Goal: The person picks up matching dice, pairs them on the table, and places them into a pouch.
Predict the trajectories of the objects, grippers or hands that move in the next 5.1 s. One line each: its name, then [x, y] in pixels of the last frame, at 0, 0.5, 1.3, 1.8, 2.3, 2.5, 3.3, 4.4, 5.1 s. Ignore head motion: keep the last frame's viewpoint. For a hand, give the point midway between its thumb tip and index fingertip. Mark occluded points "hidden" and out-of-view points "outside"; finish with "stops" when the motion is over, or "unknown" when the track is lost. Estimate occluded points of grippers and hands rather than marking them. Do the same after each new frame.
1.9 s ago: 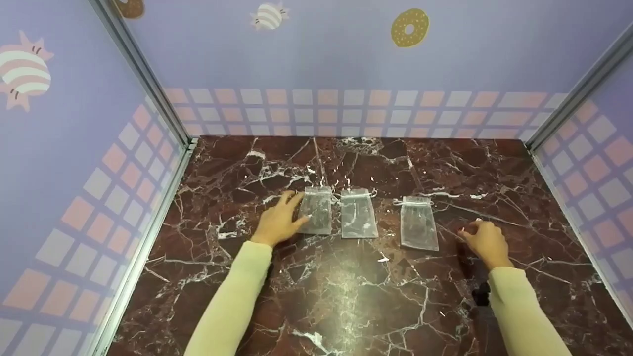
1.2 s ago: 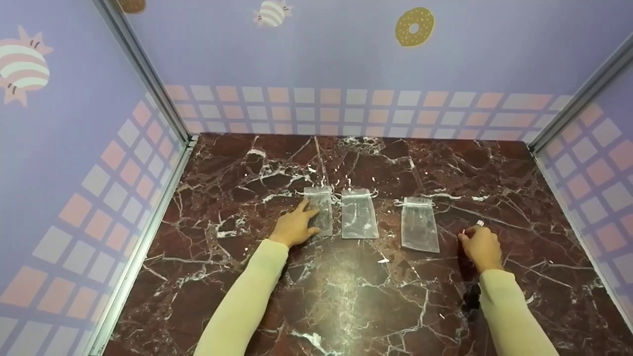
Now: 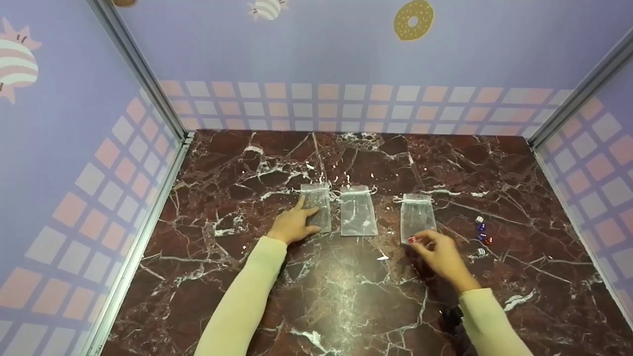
red die: [412, 239] [370, 255] [364, 255] stops
red die: [489, 239] [489, 239] [489, 239] [489, 239] [488, 240] [488, 240] [488, 240] [440, 232] [380, 253]
right hand: [408, 238] [367, 252] [360, 254] [367, 244] [444, 220] [480, 223] [485, 240] [436, 232] [377, 251]

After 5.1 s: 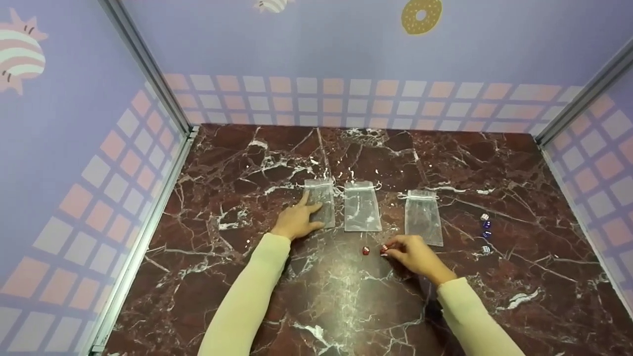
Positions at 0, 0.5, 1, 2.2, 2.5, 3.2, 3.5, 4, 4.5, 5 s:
sheer white drawstring pouch: [320, 204] [320, 204] [317, 205] [349, 235] [348, 238] [345, 238] stops
red die: [384, 249] [372, 251] [370, 251] [370, 251] [370, 251] [370, 251] [370, 251] [370, 251] [371, 250] [373, 245]
left hand: [320, 210] [320, 210] [307, 197] [331, 232] [330, 237] [331, 228] stops
right hand: [381, 247] [369, 249] [373, 243] [364, 223] [363, 231] [360, 235] [358, 235] [365, 235] [367, 246] [368, 243]

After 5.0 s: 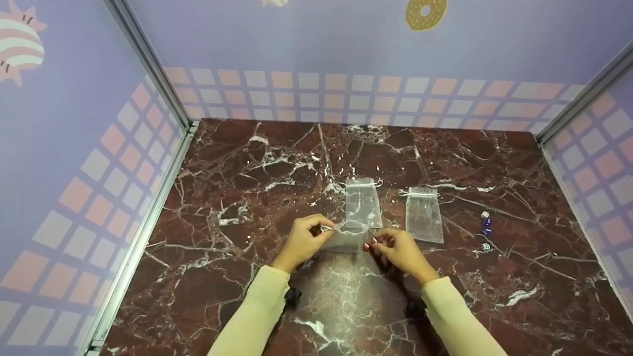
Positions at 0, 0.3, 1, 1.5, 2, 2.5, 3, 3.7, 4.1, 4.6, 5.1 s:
red die: [366, 247] [366, 247] [366, 247] [366, 247] [366, 247] [366, 246] [366, 246] [371, 235] [376, 218] [356, 223] [348, 237]
red die: [374, 241] [375, 229] [356, 226] [343, 234] [329, 242] [330, 242] [329, 241] [330, 243] stops
right hand: [369, 239] [371, 228] [353, 224] [354, 222] [368, 226] [362, 244] [362, 244] [368, 234] [372, 217] [352, 221] [348, 228]

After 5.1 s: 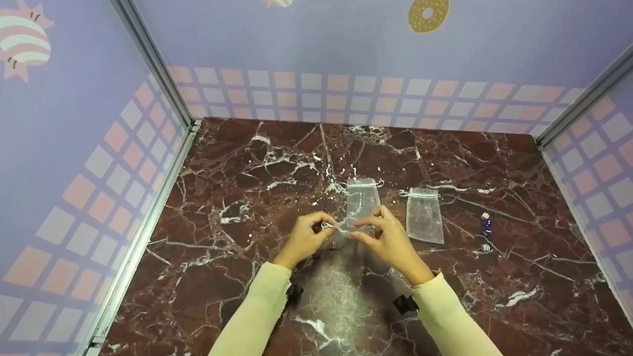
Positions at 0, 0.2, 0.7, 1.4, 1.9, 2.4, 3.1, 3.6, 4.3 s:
sheer white drawstring pouch: [345, 234] [345, 235] [347, 233] [348, 234] [347, 234] [346, 236] [340, 232] [334, 220] [330, 213]
red die: [349, 236] [346, 242] [344, 242] [345, 243] [344, 244] [342, 247] [338, 244] [332, 235] [329, 231]
red die: [331, 245] [332, 244] [332, 243] [333, 244] [332, 244] [330, 246] [327, 244] [322, 235] [319, 233]
left hand: [333, 223] [332, 223] [331, 223] [333, 223] [327, 223] [321, 219] [306, 209] [295, 194] [290, 178]
right hand: [350, 227] [351, 225] [360, 223] [365, 225] [365, 227] [369, 227] [371, 219] [366, 208] [356, 200]

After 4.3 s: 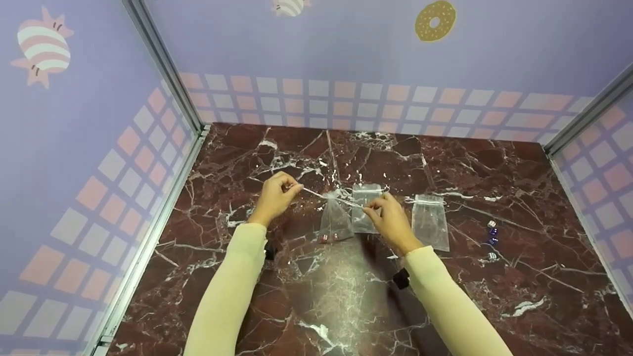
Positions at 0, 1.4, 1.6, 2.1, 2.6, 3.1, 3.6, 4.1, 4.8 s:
sheer white drawstring pouch: [335, 219] [321, 200] stops
blue die: [493, 240] [493, 240] [493, 240] [493, 241] [494, 241] [494, 237] [449, 226] [389, 249] [373, 255]
left hand: [296, 183] [353, 203] [357, 208] [362, 213] [364, 217] stops
right hand: [361, 206] [408, 222] [420, 223] [476, 223] [490, 238] [490, 234] [445, 226] [386, 247] [371, 253]

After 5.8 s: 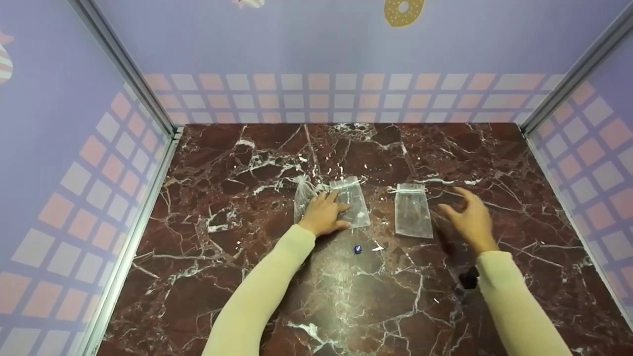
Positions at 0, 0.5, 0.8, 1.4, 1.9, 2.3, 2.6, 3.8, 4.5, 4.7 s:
sheer white drawstring pouch: [351, 203] [351, 203] [351, 203] [351, 203] [351, 203] [351, 203] [351, 203] [353, 207] [366, 198] [365, 202]
blue die: [475, 214] [475, 214] [475, 213] [465, 212] [419, 216] [379, 239] [363, 247] stops
left hand: [347, 211] [348, 212] [348, 211] [347, 211] [347, 211] [347, 212] [348, 212] [331, 200] [345, 200] [346, 202]
right hand: [442, 193] [473, 209] [471, 210] [459, 209] [416, 215] [374, 236] [360, 244] [370, 218] [379, 191] [379, 193]

